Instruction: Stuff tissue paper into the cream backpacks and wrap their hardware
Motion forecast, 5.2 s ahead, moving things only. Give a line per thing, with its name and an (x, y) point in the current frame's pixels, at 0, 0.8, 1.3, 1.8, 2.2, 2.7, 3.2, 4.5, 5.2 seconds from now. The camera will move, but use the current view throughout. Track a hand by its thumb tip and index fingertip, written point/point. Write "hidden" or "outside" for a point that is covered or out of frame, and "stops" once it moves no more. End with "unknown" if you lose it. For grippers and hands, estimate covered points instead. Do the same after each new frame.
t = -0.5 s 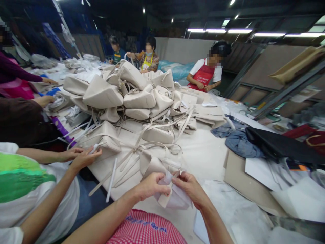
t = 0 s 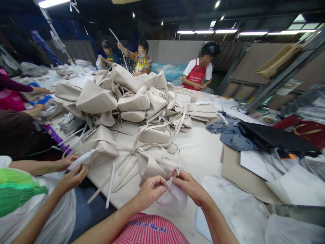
white tissue paper sheet: (174, 195) (183, 198) (193, 198) (183, 201) (179, 197) (177, 202) (175, 197) (176, 196) (182, 202)
left hand: (165, 191)/(167, 190) (181, 192)/(180, 193) (194, 190)/(188, 191) unknown
right hand: (171, 179)/(169, 179) (189, 180)/(183, 174) (182, 202)/(176, 199) (186, 215)/(182, 202) (184, 218)/(179, 203) (181, 186)/(179, 187) (179, 185)/(180, 187) (177, 194)/(175, 187) (181, 201)/(180, 196)

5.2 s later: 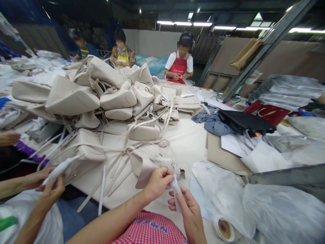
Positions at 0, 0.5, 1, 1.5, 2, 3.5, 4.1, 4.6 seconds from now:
white tissue paper sheet: (177, 193) (173, 200) (167, 192) (172, 179) (170, 179) (167, 170) (166, 177) (162, 175)
left hand: (174, 179)/(172, 179) (173, 184)/(174, 186) (169, 179)/(170, 184) (173, 179)/(175, 177) (174, 179)/(172, 181) (170, 169)/(167, 174) (165, 174)/(165, 178) (161, 172)/(164, 174)
right hand: (176, 192)/(174, 187) (176, 184)/(177, 183) (174, 181)/(174, 179) (173, 174)/(174, 175) (174, 176)/(174, 174) (197, 206)/(200, 220) (165, 173)/(167, 182) (164, 172)/(163, 180)

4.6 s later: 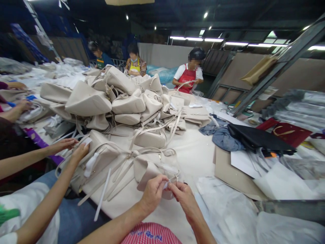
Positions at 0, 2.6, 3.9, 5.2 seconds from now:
cream backpack: (155, 169) (162, 187) (174, 161) (174, 181)
left hand: (165, 182)/(169, 185) (159, 197)/(164, 190) (168, 157)/(168, 159) (169, 177)/(165, 180)
right hand: (169, 183)/(167, 191) (185, 212)/(183, 213) (181, 146)/(170, 137) (234, 224)/(229, 224)

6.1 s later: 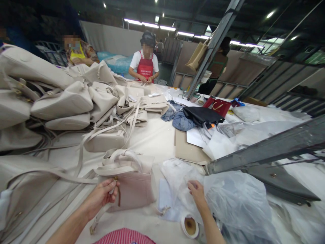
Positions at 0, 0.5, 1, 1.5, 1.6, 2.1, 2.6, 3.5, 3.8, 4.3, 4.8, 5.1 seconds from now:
small white tissue piece: (189, 186) (176, 200) (120, 210) (110, 207) (108, 210) (110, 207) (110, 204) (111, 203) (111, 204) (110, 200) (111, 204) (110, 205)
left hand: (119, 182)/(118, 186) (119, 183)/(116, 187) (115, 193)/(116, 192) (111, 201)/(111, 199) (112, 200)/(109, 200) (113, 199)/(110, 200) (114, 197)/(109, 199) (111, 199)/(111, 196) (110, 201)/(107, 204) (108, 202)/(106, 205) (113, 199)/(113, 198) (110, 194)/(114, 200)
right hand: (187, 181)/(188, 186) (179, 197)/(175, 197) (116, 217)/(119, 219) (107, 211)/(107, 214) (106, 210)/(109, 209) (110, 201)/(113, 201) (111, 201)/(113, 197) (111, 197)/(112, 196) (112, 197)/(114, 199) (110, 196)/(113, 199) stops

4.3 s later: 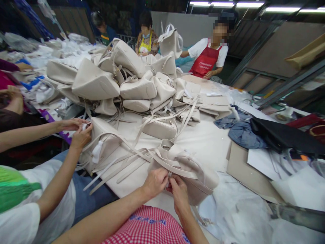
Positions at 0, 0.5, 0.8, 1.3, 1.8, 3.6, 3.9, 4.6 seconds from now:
cream backpack: (186, 174) (186, 175) (185, 175) (187, 174) hidden (185, 177) (180, 179) (183, 175)
small white tissue piece: (169, 179) (169, 183) (168, 183) (168, 183) (166, 185) (174, 180) (170, 181) (167, 176)

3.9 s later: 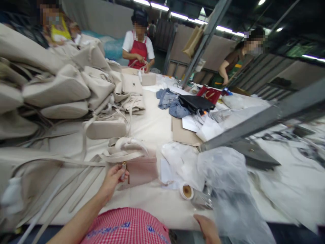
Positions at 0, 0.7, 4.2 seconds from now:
left hand: (128, 167)/(127, 169) (120, 174)/(121, 168) unknown

